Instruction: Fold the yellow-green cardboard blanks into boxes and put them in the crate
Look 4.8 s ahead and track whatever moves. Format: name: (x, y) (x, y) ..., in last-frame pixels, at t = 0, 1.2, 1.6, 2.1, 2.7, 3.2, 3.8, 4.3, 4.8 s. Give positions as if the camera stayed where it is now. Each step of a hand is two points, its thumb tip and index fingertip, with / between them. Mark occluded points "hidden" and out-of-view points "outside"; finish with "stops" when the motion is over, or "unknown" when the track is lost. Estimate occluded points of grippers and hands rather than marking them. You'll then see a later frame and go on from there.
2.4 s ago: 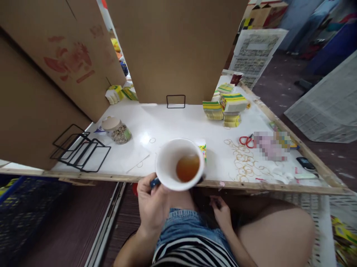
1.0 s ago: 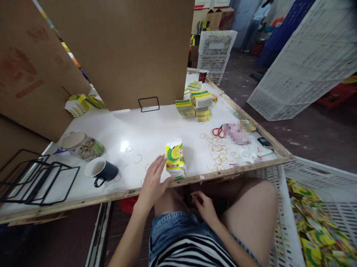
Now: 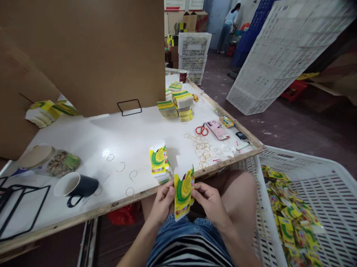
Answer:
yellow-green cardboard box blank: (184, 193) (186, 190) (193, 191) (195, 200) (195, 197) (199, 200) hidden hidden hidden
yellow-green cardboard box blank: (159, 159) (159, 159) (159, 159) (159, 159) (159, 159) (159, 159) (161, 158) (191, 180) (183, 190)
left hand: (173, 189)/(180, 179) (183, 185)/(185, 179) (189, 199)/(182, 173) (193, 205)/(184, 176) (194, 201)/(192, 179) (197, 201)/(194, 181) (160, 173)/(163, 169) (179, 192)/(178, 178) (179, 188)/(185, 180)
right hand: (191, 190)/(190, 193) (190, 186)/(192, 192) (198, 187)/(198, 173) (199, 184)/(197, 180) (198, 190)/(194, 179) (202, 184)/(197, 181) (217, 174)/(213, 174) (199, 182)/(198, 181) (188, 191)/(189, 186)

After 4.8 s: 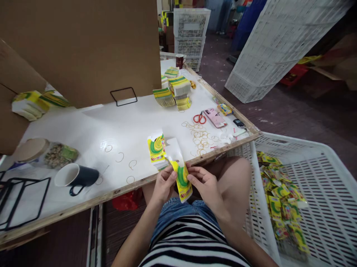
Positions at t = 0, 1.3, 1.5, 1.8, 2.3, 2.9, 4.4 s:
yellow-green cardboard box blank: (181, 175) (188, 188) (188, 187) (188, 187) (187, 181) hidden hidden
yellow-green cardboard box blank: (157, 147) (157, 147) (157, 147) (157, 147) (157, 147) (157, 147) (182, 167)
left hand: (177, 173)/(183, 166) (186, 190)/(181, 176) (187, 188)/(179, 165) (186, 186)/(184, 169) (186, 182)/(185, 165) (175, 171)/(173, 156) (172, 174)/(171, 160)
right hand: (186, 176)/(186, 171) (193, 173)/(191, 175) (194, 171)/(192, 168) (195, 173)/(190, 172) (190, 174)/(189, 165) unknown

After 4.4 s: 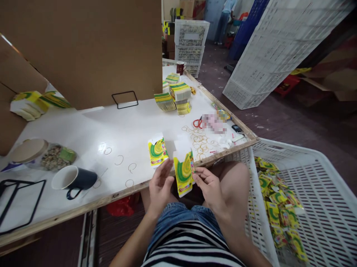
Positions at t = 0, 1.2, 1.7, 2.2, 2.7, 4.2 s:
yellow-green cardboard box blank: (184, 171) (184, 173) (189, 188) (190, 185) (190, 181) hidden
left hand: (174, 178)/(173, 164) (182, 176)/(171, 159) (186, 186)/(183, 173) (187, 184)/(183, 166) (187, 180)/(187, 166) (159, 166)/(160, 158)
right hand: (193, 174)/(191, 172) (190, 176)/(192, 167) (193, 174)/(191, 172) (196, 171)/(194, 164) (193, 174)/(190, 166) (211, 162)/(210, 161)

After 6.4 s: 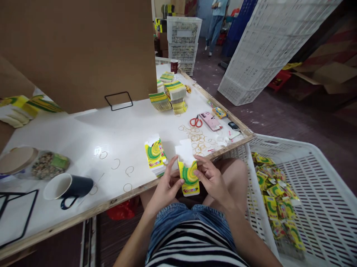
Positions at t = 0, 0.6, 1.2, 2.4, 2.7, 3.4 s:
yellow-green cardboard box blank: (189, 174) (191, 184) (191, 181) (192, 185) stops
left hand: (184, 180)/(178, 158) (189, 186)/(180, 162) (188, 184)/(188, 166) stops
right hand: (195, 171)/(193, 158) (197, 170)/(195, 160) (193, 176)/(192, 166) stops

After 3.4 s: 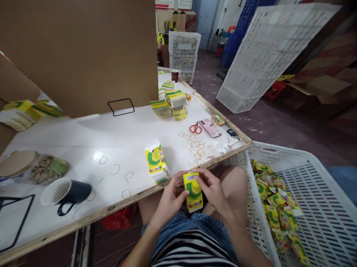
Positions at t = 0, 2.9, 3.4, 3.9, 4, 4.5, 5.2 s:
yellow-green cardboard box blank: (155, 159) (155, 159) (155, 158) (161, 154) (168, 153) (172, 174) (175, 169)
right hand: (196, 177)/(192, 173) (181, 161)/(181, 161) (161, 168)/(163, 160) (170, 162)/(171, 164) (176, 162)/(177, 164) (180, 175)/(180, 177) (179, 177)/(182, 184)

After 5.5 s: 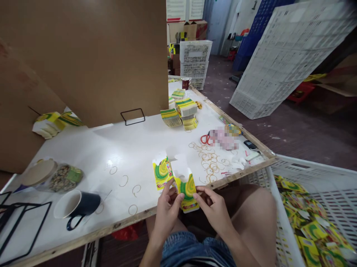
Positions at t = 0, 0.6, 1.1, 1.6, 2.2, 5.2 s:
yellow-green cardboard box blank: (186, 190) (200, 212) (206, 218) (203, 208) (203, 207) hidden
left hand: (184, 193)/(176, 176) (196, 212)/(190, 193) (202, 213)/(193, 196) (198, 205)/(196, 191) (201, 205)/(197, 188) (179, 204)/(182, 185)
right hand: (194, 195)/(193, 191) (203, 195)/(201, 193) (207, 194)/(205, 191) (209, 198)/(202, 190) (204, 198)/(203, 188) (210, 180)/(210, 179)

